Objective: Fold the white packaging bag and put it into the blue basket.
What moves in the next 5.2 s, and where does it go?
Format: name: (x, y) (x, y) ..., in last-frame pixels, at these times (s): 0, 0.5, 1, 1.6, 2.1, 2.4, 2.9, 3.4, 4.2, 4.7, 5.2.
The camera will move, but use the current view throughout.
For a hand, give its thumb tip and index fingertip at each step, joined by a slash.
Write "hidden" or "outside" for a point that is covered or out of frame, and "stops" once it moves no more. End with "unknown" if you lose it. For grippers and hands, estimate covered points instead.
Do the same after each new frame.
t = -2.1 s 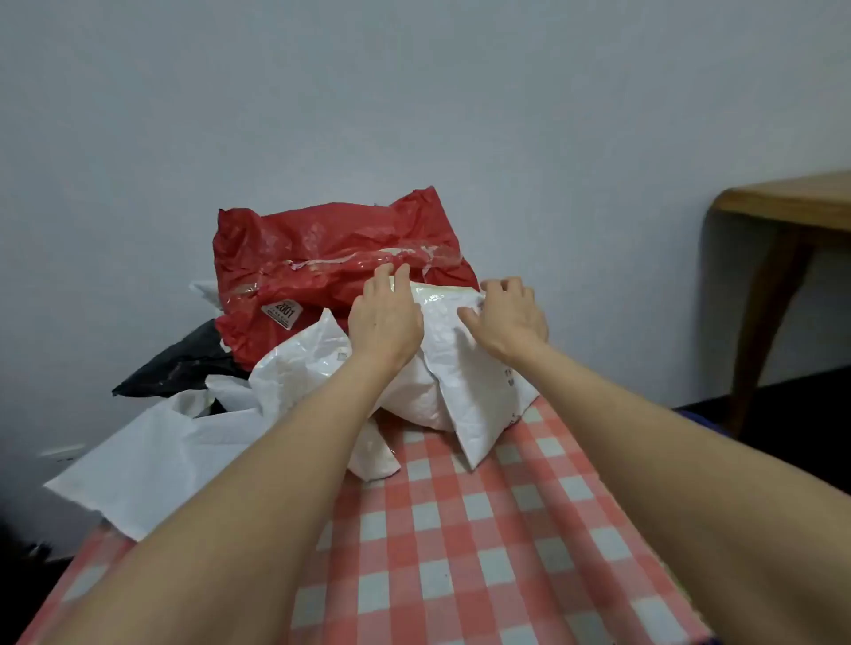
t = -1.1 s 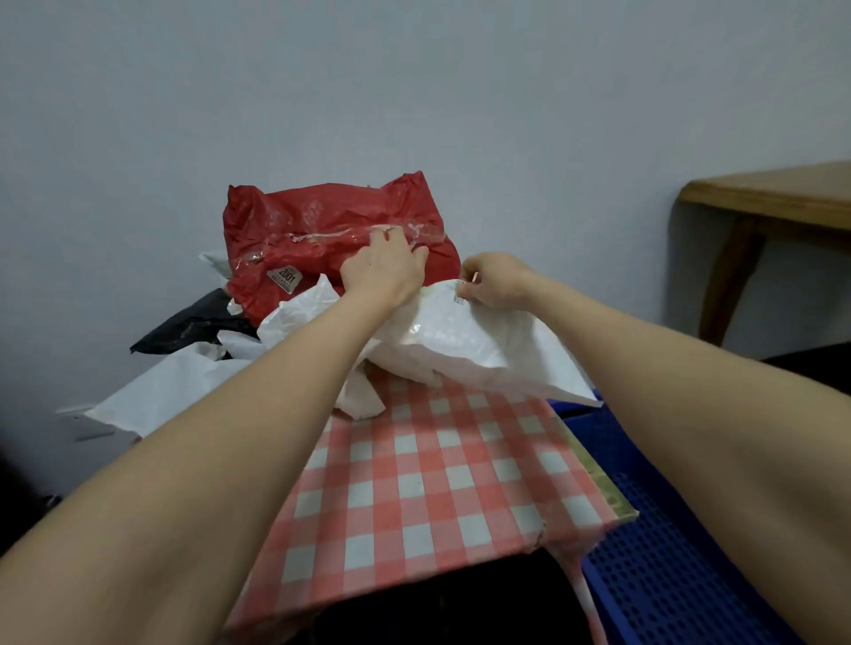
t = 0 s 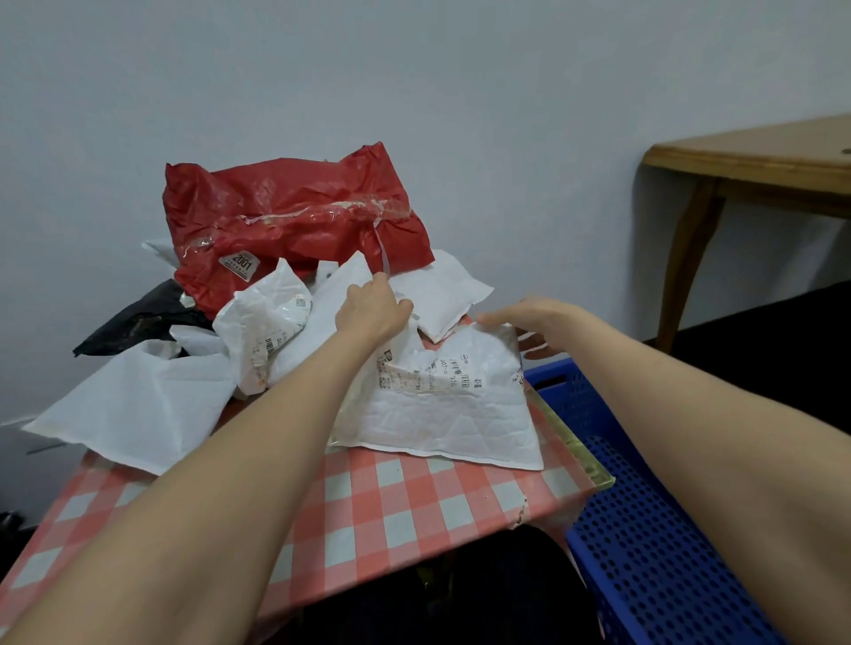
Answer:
white padded mailer with printed label and yellowish tape: (439, 399) (454, 395) (463, 408) (463, 403) (465, 406) (465, 409) (461, 411) stops
left hand: (399, 297)/(382, 278) (378, 293)/(378, 299) (382, 303)/(382, 289) (421, 374)/(414, 359) (422, 375)/(407, 374) (425, 382)/(404, 376) (435, 381)/(421, 367) (442, 397)/(423, 364) (427, 370)/(410, 345) (429, 387)/(414, 365) (435, 375)/(419, 358)
right hand: (477, 324)/(495, 330) (514, 321)/(517, 327) (519, 318)/(541, 310) (451, 361)/(450, 347) (443, 371)/(457, 356) (443, 379)/(458, 364) (468, 368)/(476, 350) (465, 391)/(472, 358) (472, 366)/(485, 336) (467, 379)/(480, 357) (470, 367)/(483, 342)

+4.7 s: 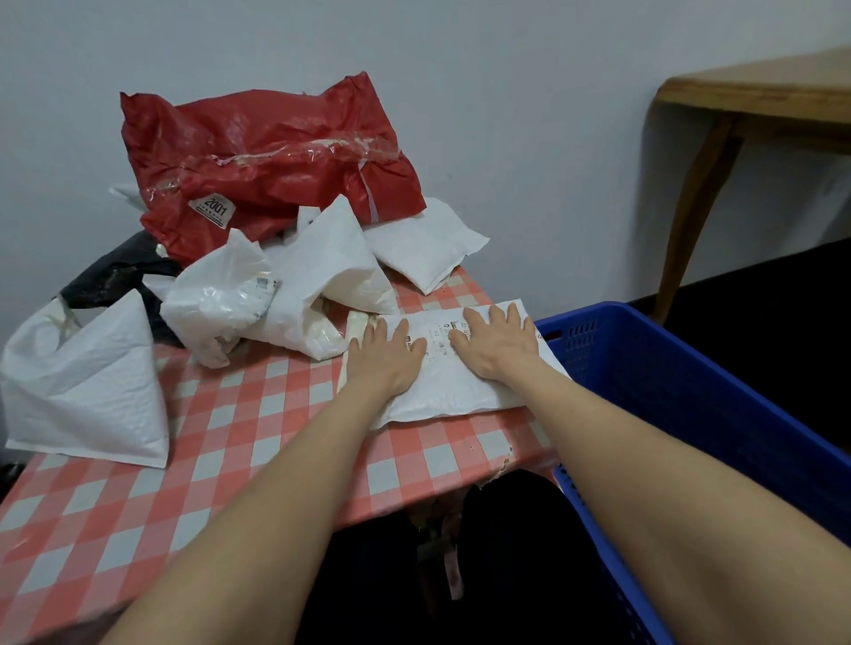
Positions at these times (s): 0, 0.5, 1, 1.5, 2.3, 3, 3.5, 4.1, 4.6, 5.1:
white padded mailer with printed label and yellowish tape: (445, 366) (445, 366) (449, 366) (449, 365) (444, 363) (448, 365) (450, 366) (447, 364) (459, 359) (507, 336)
left hand: (416, 338)/(401, 317) (421, 325)/(406, 309) (442, 356)/(418, 325) (441, 357)/(418, 331) (430, 338)/(411, 320) (442, 351)/(424, 322) (442, 354)/(425, 327) (438, 349)/(421, 328) (455, 347)/(439, 336) (459, 289)/(422, 270)
right hand: (456, 330)/(470, 308) (458, 318)/(472, 292) (454, 350)/(474, 315) (452, 352)/(474, 323) (444, 332)/(459, 316) (452, 348)/(470, 315) (453, 352)/(471, 320) (456, 343)/(473, 315) (530, 343)/(546, 346) (613, 328)/(601, 315)

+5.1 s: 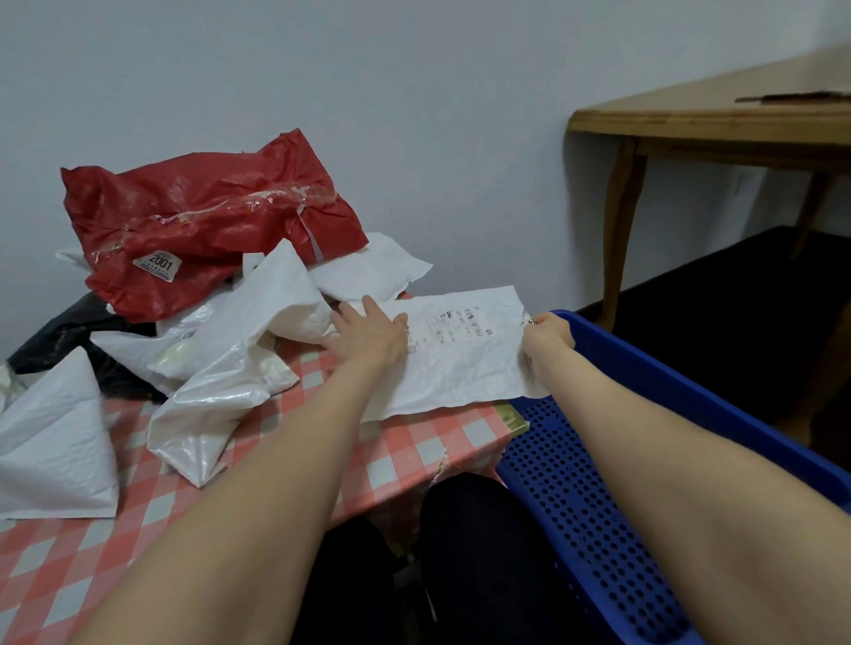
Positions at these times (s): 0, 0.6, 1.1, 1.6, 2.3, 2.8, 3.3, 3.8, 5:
white padded mailer with printed label and yellowish tape: (445, 351) (474, 298) (528, 319) (546, 394) (536, 435) stops
white padded mailer marked 1008: (259, 309) (259, 309) (259, 309) (259, 309) (259, 309) (259, 309) (259, 309) (284, 300) (309, 273)
left hand: (395, 312)/(362, 299) (428, 270)/(410, 277) (489, 303)/(469, 302) (495, 317)/(480, 312) (481, 314)/(471, 299) (439, 300)/(436, 284) (331, 275)/(321, 252) (243, 283)/(228, 283) (228, 212)/(226, 211)
right hand: (538, 333)/(530, 322) (554, 311)/(580, 335) (541, 352)/(547, 356) (563, 437)/(561, 424) (536, 406)/(547, 410) (476, 311)/(480, 315) (352, 285)/(363, 294) (294, 268)/(312, 287) (369, 230)/(367, 244)

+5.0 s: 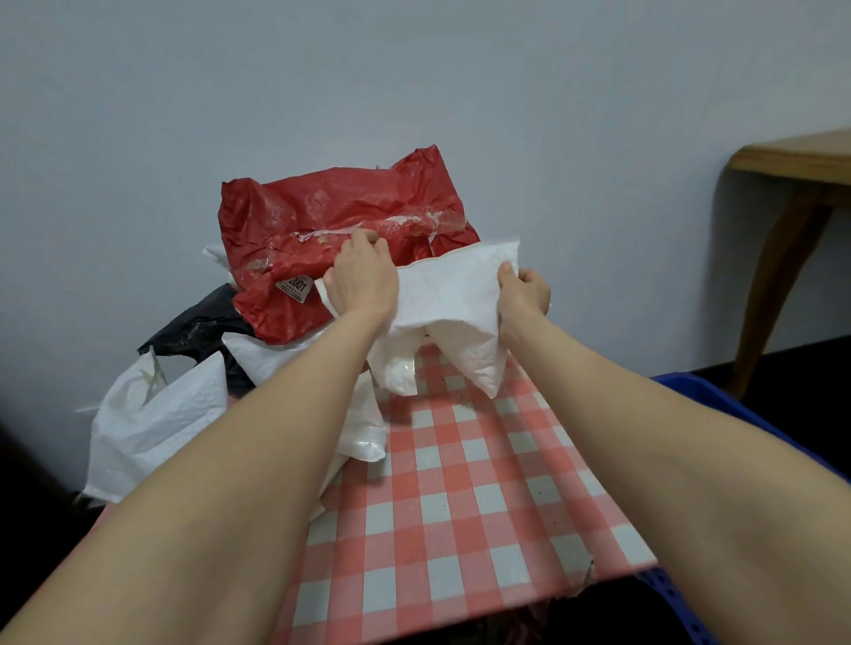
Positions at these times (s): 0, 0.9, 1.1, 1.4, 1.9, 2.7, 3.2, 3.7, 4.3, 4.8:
white padded mailer marked 1008: (439, 306) (530, 315) (524, 325) (522, 337) (514, 347) (497, 403) (488, 406) stops
left hand: (373, 234)/(368, 232) (448, 282)/(447, 322) (445, 279)/(433, 316) (456, 282)/(427, 313) (444, 297)/(412, 311) (472, 345)/(462, 322) (459, 374)/(449, 349) (459, 384)/(450, 360) (464, 369)/(458, 342) (501, 388)/(499, 360)
right hand: (509, 266)/(506, 282) (650, 303)/(655, 303) (642, 306)/(643, 307) (646, 311)/(642, 313) (631, 313)/(622, 320) (553, 329)/(576, 305) (481, 384)/(482, 357) (479, 389)/(482, 362) (520, 357)/(522, 332) (523, 394)/(526, 365)

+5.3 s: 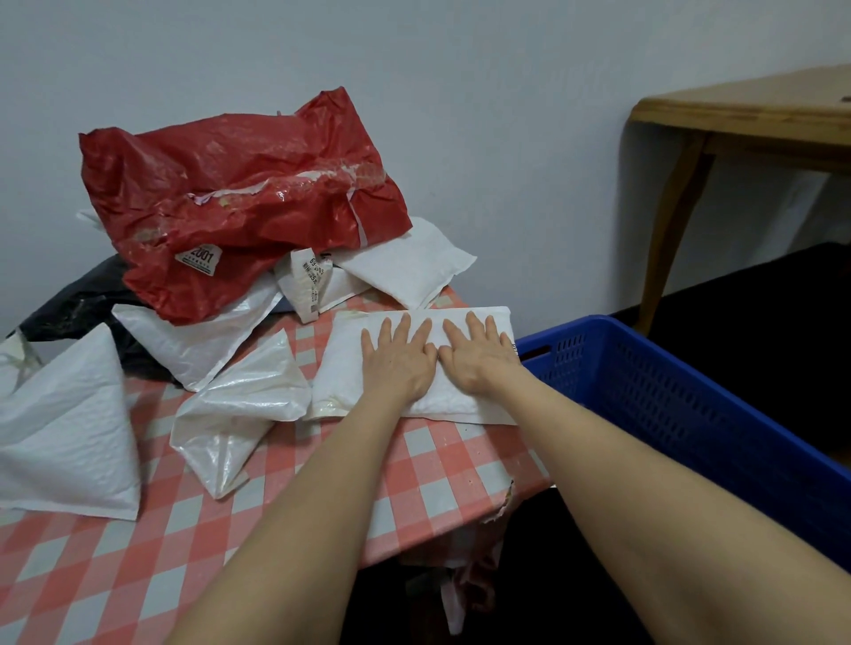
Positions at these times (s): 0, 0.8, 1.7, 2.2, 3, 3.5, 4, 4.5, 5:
white padded mailer marked 1008: (419, 366) (418, 365) (420, 376) (401, 406) (419, 388) (422, 387) (416, 384) (418, 388) (404, 385)
left hand: (428, 340)/(424, 316) (385, 339)/(388, 322) (414, 344)/(430, 351) (402, 357)/(439, 359) (361, 349)/(356, 326) (388, 328)/(383, 304) (391, 338)/(385, 316) (390, 333)/(384, 320) (396, 362)/(391, 335)
right hand: (445, 342)/(451, 317) (437, 335)/(445, 313) (427, 314)/(437, 313) (430, 348)/(442, 342) (475, 337)/(463, 335) (416, 330)/(416, 301) (415, 340)/(417, 316) (416, 331)/(428, 309) (416, 368)/(421, 335)

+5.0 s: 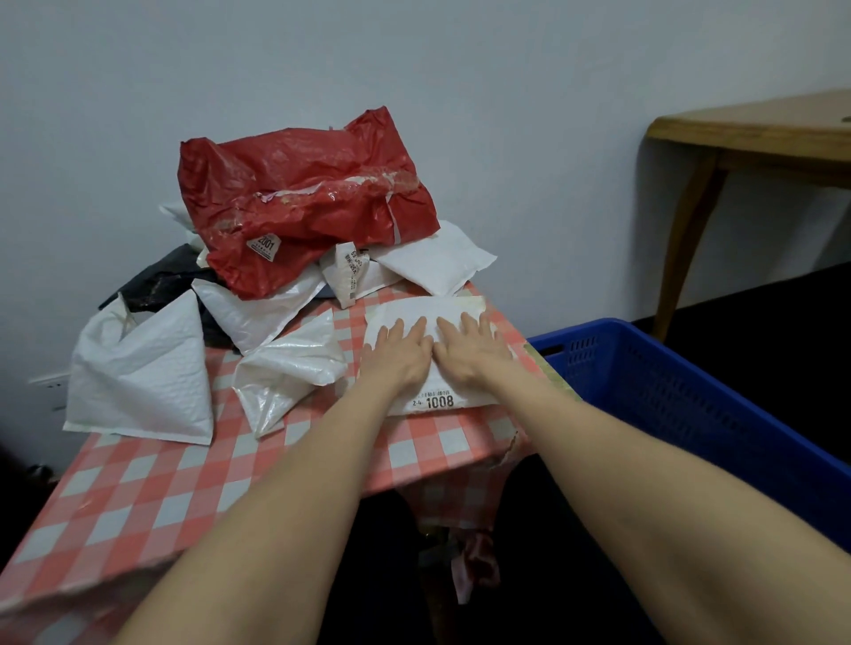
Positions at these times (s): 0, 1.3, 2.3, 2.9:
left hand: (423, 335)/(418, 315) (416, 321)/(408, 297) (420, 330)/(412, 311) (408, 326)/(377, 327)
right hand: (439, 339)/(444, 315) (440, 319)/(445, 290) (431, 331)/(439, 307) (488, 329)/(492, 322)

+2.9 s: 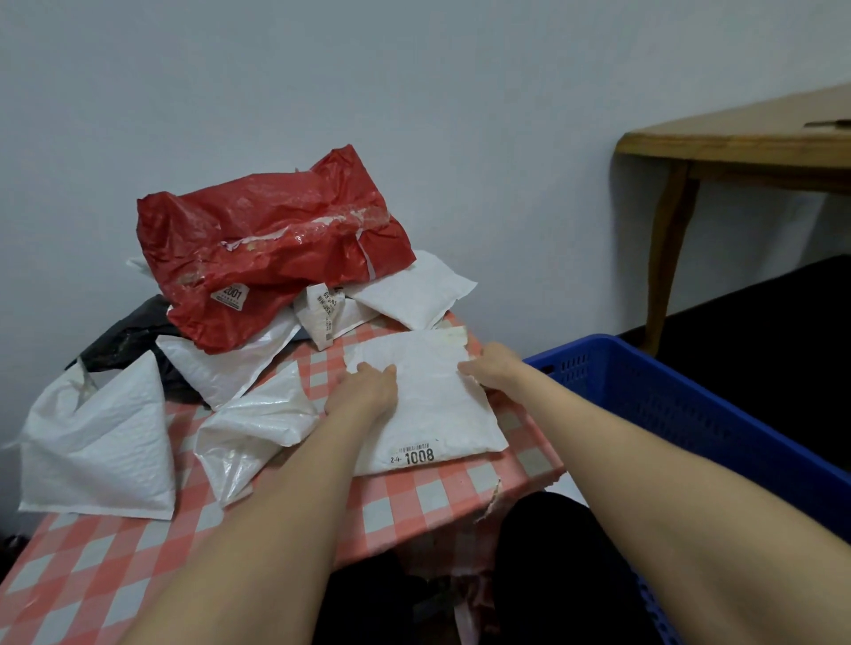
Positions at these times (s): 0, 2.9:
white padded mailer marked 1008: (423, 399) (606, 515)
left hand: (384, 366)/(354, 368) (563, 364)/(559, 363)
right hand: (466, 364)/(471, 355) (616, 415)/(634, 407)

